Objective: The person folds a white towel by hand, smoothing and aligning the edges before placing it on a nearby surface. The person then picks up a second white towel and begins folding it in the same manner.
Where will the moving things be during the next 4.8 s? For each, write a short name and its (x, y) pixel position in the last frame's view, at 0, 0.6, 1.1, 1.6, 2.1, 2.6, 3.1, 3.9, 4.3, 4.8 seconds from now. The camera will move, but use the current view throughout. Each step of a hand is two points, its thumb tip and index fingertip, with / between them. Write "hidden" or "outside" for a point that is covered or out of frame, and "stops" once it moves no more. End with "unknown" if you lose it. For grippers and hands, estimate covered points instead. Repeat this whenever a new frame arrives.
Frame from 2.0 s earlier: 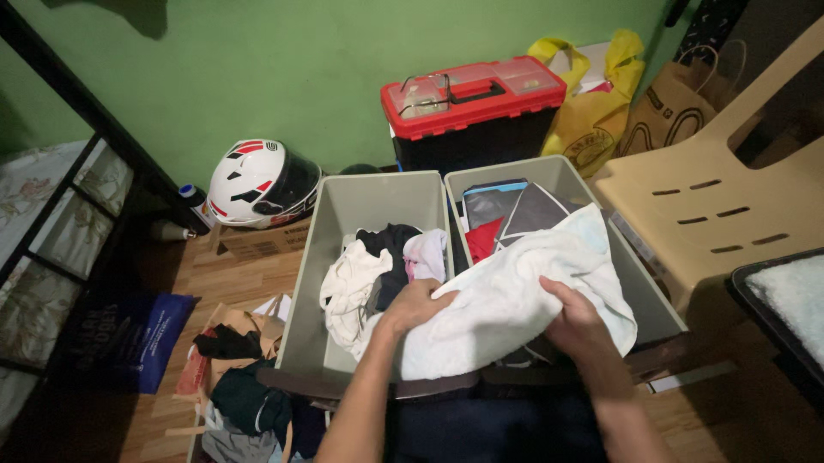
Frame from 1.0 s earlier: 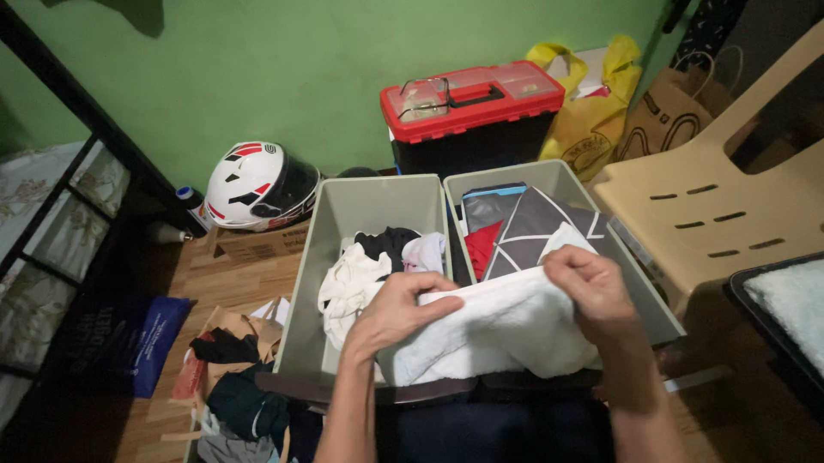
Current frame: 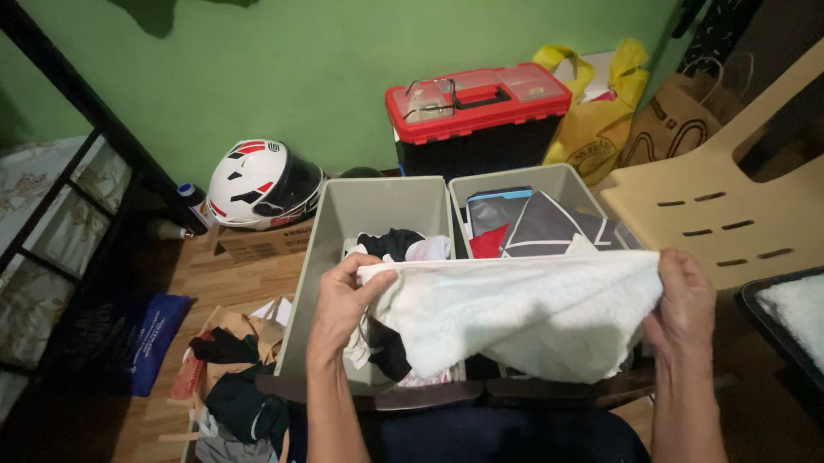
white towel with pale blue tint: (515, 309) (543, 320) (537, 317) (532, 336) (531, 316) (554, 298) (569, 292) (560, 292) (546, 289) (549, 309)
left hand: (392, 277)/(387, 270) (395, 274)/(404, 266) (407, 265)/(412, 257) (502, 278)/(503, 266) (482, 304)/(482, 291) (428, 303)/(427, 294) (405, 271)/(401, 269) (399, 256)/(401, 252) (378, 250)/(382, 245) (412, 283)/(416, 279)
right hand: (667, 251)/(657, 256) (727, 266)/(704, 252) (700, 266)/(689, 266) (520, 290)/(517, 254) (594, 239)/(590, 240) (682, 222)/(678, 224) (709, 222)/(703, 223) (699, 226)/(692, 230) (687, 222)/(681, 223) (652, 251)/(660, 243)

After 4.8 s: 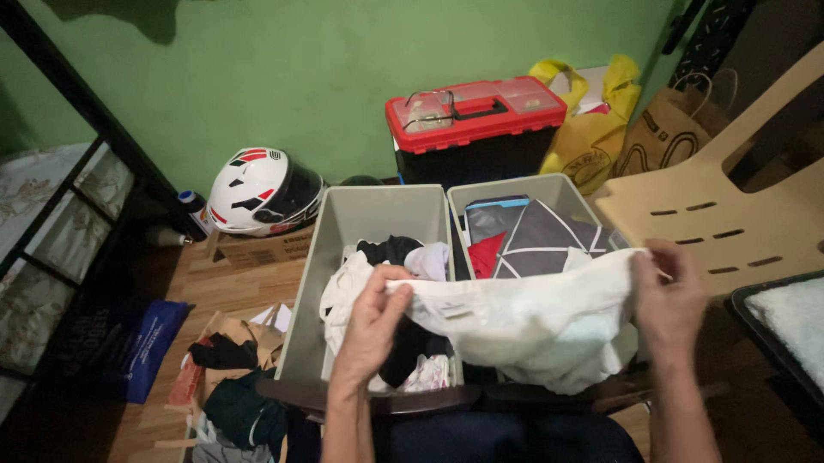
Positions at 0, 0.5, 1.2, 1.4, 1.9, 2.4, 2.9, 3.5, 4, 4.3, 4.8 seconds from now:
white towel with pale blue tint: (541, 315) (536, 330) (525, 337) (532, 336) (539, 323) (562, 318) (585, 310) (640, 267) (532, 298) (506, 335) (495, 350)
left hand: (408, 289)/(412, 285) (432, 288)/(437, 284) (443, 291)/(448, 284) (465, 293)/(468, 284) (500, 340)/(499, 324) (476, 314)/(483, 319) (514, 359)/(515, 344) (525, 347)/(519, 329) (447, 258)/(451, 248) (498, 277)/(499, 259) (499, 293)/(490, 281)
right hand: (639, 260)/(647, 251) (489, 306)/(489, 304) (496, 301)/(489, 312) (484, 323)/(477, 303) (534, 273)/(523, 270) (628, 257)/(612, 251) (660, 210)/(647, 206) (766, 132)/(735, 163) (686, 196)/(694, 192) (571, 232)/(585, 205) (521, 263)/(519, 268)

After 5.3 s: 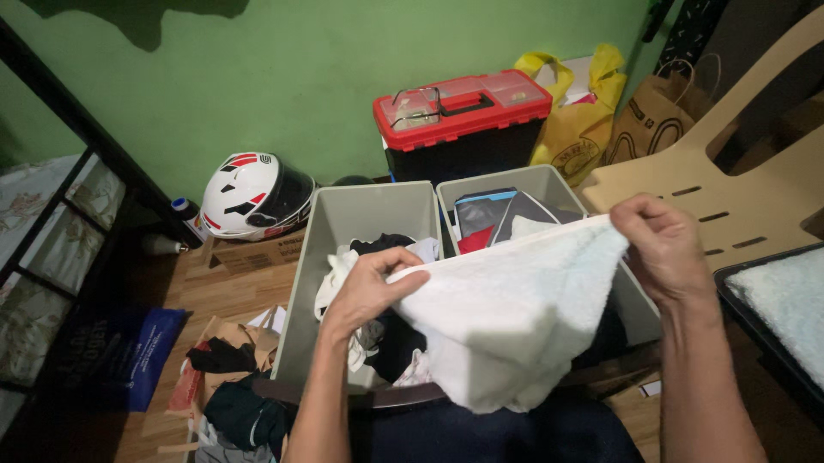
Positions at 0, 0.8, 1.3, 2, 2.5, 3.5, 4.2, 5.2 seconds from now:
white towel with pale blue tint: (515, 309) (521, 305) (521, 308) (458, 332) (502, 354) (506, 359) (509, 365) (514, 341)
left hand: (426, 278)/(423, 275) (371, 286)/(370, 279) (354, 263)/(353, 264) (272, 250)/(273, 247) (441, 288)/(443, 277) (473, 295)/(470, 292) (489, 297)/(482, 297) (415, 333)/(409, 328)
right hand: (615, 215)/(613, 217) (671, 220)/(669, 226) (672, 224)/(666, 226) (599, 294)/(598, 295) (561, 282)/(544, 293) (552, 289)/(538, 296) (545, 298)/(531, 304) (624, 251)/(602, 255)

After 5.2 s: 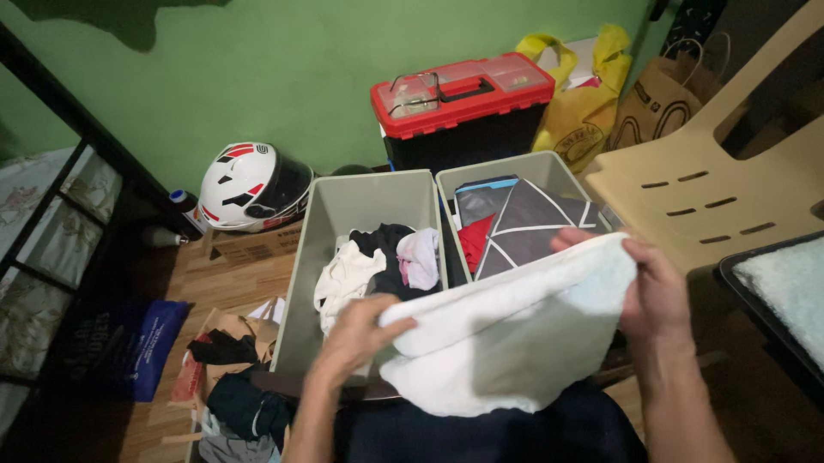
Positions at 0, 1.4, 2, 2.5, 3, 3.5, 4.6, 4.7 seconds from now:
white towel with pale blue tint: (515, 332) (493, 311) (502, 293) (484, 288) (503, 300) (523, 288) (532, 292) (535, 295)
left hand: (414, 325)/(408, 320) (448, 282)/(442, 267) (380, 291)/(376, 284) (356, 249)/(356, 254) (370, 222)/(386, 212) (396, 222)/(397, 204) (421, 255)/(427, 229) (424, 257)/(431, 239)
right hand: (629, 240)/(606, 244) (528, 200)/(522, 195) (590, 168)/(594, 167) (587, 160)/(582, 165) (477, 245)/(484, 222) (441, 245)/(453, 235) (447, 269)/(460, 247) (440, 274)/(453, 248)

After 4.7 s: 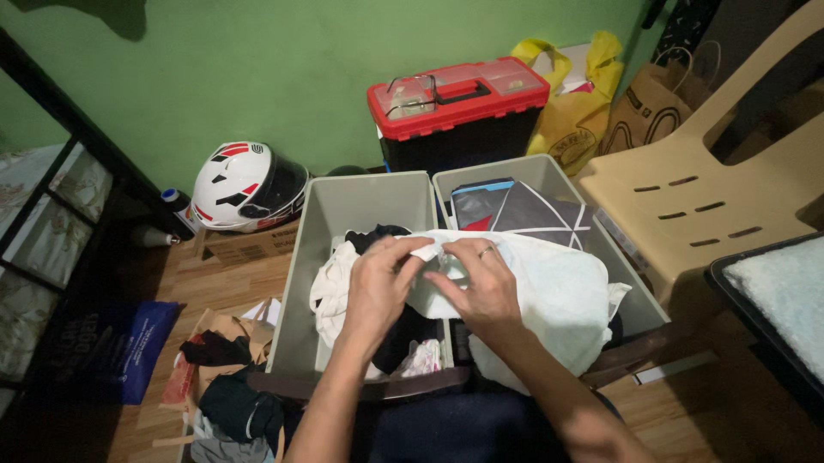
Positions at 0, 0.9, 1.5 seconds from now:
white towel with pale blue tint: (530, 296) (507, 294) (466, 254)
left hand: (420, 259)/(426, 240) (387, 225)/(392, 226) (278, 200)/(286, 206)
right hand: (436, 276)/(449, 250) (474, 265)/(479, 258) (627, 235)/(618, 218)

